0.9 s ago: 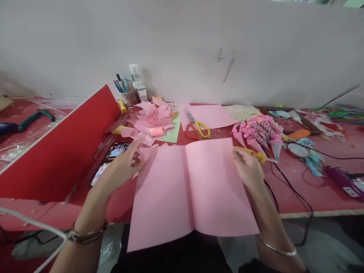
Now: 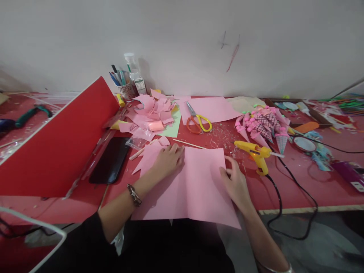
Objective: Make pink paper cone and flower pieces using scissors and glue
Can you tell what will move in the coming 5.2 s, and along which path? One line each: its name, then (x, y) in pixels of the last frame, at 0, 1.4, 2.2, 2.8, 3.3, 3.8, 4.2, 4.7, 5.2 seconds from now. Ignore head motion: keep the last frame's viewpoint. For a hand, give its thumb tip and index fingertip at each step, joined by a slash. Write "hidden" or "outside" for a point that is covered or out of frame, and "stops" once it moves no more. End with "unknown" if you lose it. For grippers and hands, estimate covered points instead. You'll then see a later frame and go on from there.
pink paper sheet: (187, 184) (185, 175) (187, 174) (226, 193) (214, 184) (202, 176) (203, 176) (201, 172) (187, 145)
pink paper half sheet: hidden hidden hidden (164, 173) (154, 175) stops
left hand: (180, 157)/(182, 149) (180, 165)/(184, 154) (187, 169)/(184, 154) (189, 172)/(184, 153) (125, 160)/(129, 151) (104, 168)/(101, 157) (105, 166)/(100, 155) (94, 165)/(96, 155) (169, 179)/(170, 181)
right hand: (221, 168)/(222, 158) (221, 174)/(223, 161) (226, 189)/(230, 172) (241, 205)/(237, 191) (232, 197)/(222, 197) (219, 188)/(211, 189) (219, 188)/(210, 190) (218, 185)/(209, 187) (207, 161)/(210, 144)

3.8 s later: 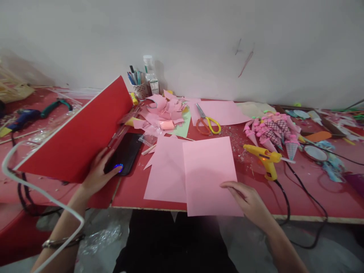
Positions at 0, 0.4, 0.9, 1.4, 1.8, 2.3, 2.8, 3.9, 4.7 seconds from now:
pink paper sheet: (211, 175) (212, 176) (211, 171) (200, 144) (207, 163) (188, 156) (186, 155) (193, 147) (193, 147)
left hand: (120, 160)/(116, 150) (120, 158)/(115, 148) (111, 156)/(112, 147) (182, 174)/(181, 177) (178, 170)/(175, 174) (175, 157)/(178, 158) (184, 157)/(182, 162) (194, 156)/(195, 168) (194, 157)/(196, 158)
right hand: (228, 188)/(219, 188) (228, 188)/(219, 189) (227, 185)/(218, 186) (218, 161)/(222, 145) (224, 157)/(222, 150) (207, 172)/(204, 149) (194, 183)/(197, 152) (199, 145)/(196, 144) (198, 147)/(195, 148)

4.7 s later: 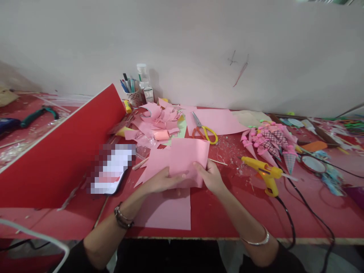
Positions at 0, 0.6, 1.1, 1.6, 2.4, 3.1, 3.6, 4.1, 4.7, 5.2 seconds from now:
pink paper sheet: (188, 162) (188, 163) (186, 163) (185, 161) (178, 154) (175, 151) (178, 159) (182, 162) (179, 193) (191, 197)
left hand: (189, 175)/(191, 175) (188, 174)/(186, 187) (186, 172)/(183, 189) (186, 170)/(183, 188) (178, 163)/(179, 177) (179, 162)/(179, 173) (175, 162)/(178, 162) (165, 157)/(161, 139) (188, 169)/(184, 176) (150, 162)/(148, 171)
right hand: (194, 163)/(190, 162) (193, 165)/(190, 164) (194, 163)/(191, 173) (196, 162)/(201, 174) (191, 166)/(198, 182) (196, 160)/(194, 167) (200, 158)/(197, 161) (200, 157)/(198, 163) (192, 172)/(197, 182) (208, 176)/(213, 187)

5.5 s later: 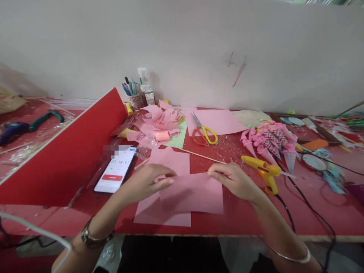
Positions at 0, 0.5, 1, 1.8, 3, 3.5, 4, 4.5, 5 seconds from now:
pink paper sheet: (192, 193) (186, 199) (175, 198) (186, 205) (188, 200) (184, 200) (190, 199) (197, 183) (186, 180)
left hand: (171, 175)/(169, 180) (183, 182)/(173, 197) (161, 179)/(148, 196) (175, 179)/(171, 191) (183, 182)/(176, 193) (171, 184)/(168, 197) (181, 179)/(179, 188) (163, 171)/(166, 175) (180, 175)/(169, 189)
right hand: (208, 172)/(212, 182) (189, 181)/(189, 189) (223, 164)/(220, 169) (187, 184)/(199, 194) (197, 181)/(198, 188) (211, 172)/(208, 176) (187, 182)/(193, 189) (212, 169)/(221, 182) (190, 182)/(195, 170)

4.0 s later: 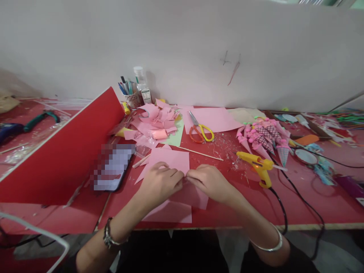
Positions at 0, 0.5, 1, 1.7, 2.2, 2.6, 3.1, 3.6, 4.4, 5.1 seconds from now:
pink paper sheet: (188, 193) (194, 178) (183, 174) (185, 195) (184, 192) (186, 178) (187, 179) (186, 180) (171, 185) (172, 183)
small pink paper rectangle: hidden hidden hidden hidden hidden hidden hidden hidden (213, 191) (205, 128)
left hand: (178, 174)/(177, 183) (160, 167)/(164, 171) (177, 170)/(167, 184) (195, 184)/(176, 184) (181, 176)/(181, 165) (156, 171)/(161, 163) (177, 166)/(180, 160) (177, 168)/(182, 159) (176, 168)/(182, 159) (164, 209)/(171, 177)
right hand: (184, 177)/(190, 184) (208, 164)/(217, 176) (187, 177)/(192, 166) (177, 200)/(184, 187) (188, 185)/(184, 183) (210, 167)/(214, 175) (211, 173)/(212, 167) (210, 179)/(205, 177) (229, 191)/(222, 191) (217, 132)/(211, 125)

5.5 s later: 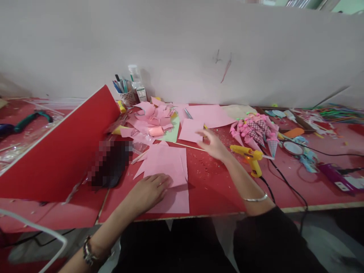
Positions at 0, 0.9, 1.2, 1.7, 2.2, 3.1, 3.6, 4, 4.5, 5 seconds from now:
pink paper sheet: (169, 174) (191, 177) (187, 174) (186, 174) (185, 175) (185, 174) (187, 174) stops
left hand: (164, 189)/(170, 182) (186, 194)/(189, 167) (187, 191)/(188, 165) (188, 191)/(186, 162) (189, 192)/(186, 162) (188, 195)/(185, 166) (186, 196)/(190, 182) (185, 197)/(191, 182) (183, 200)/(191, 181) (182, 201)/(189, 177)
right hand: (199, 143)/(194, 134) (206, 183)/(204, 189) (193, 173)/(197, 178) (188, 170)/(193, 172) (187, 167)/(193, 171) (187, 166)/(195, 171) (187, 166)/(194, 171) (188, 165)/(194, 171) (193, 173)/(191, 170) (192, 208)/(183, 200)

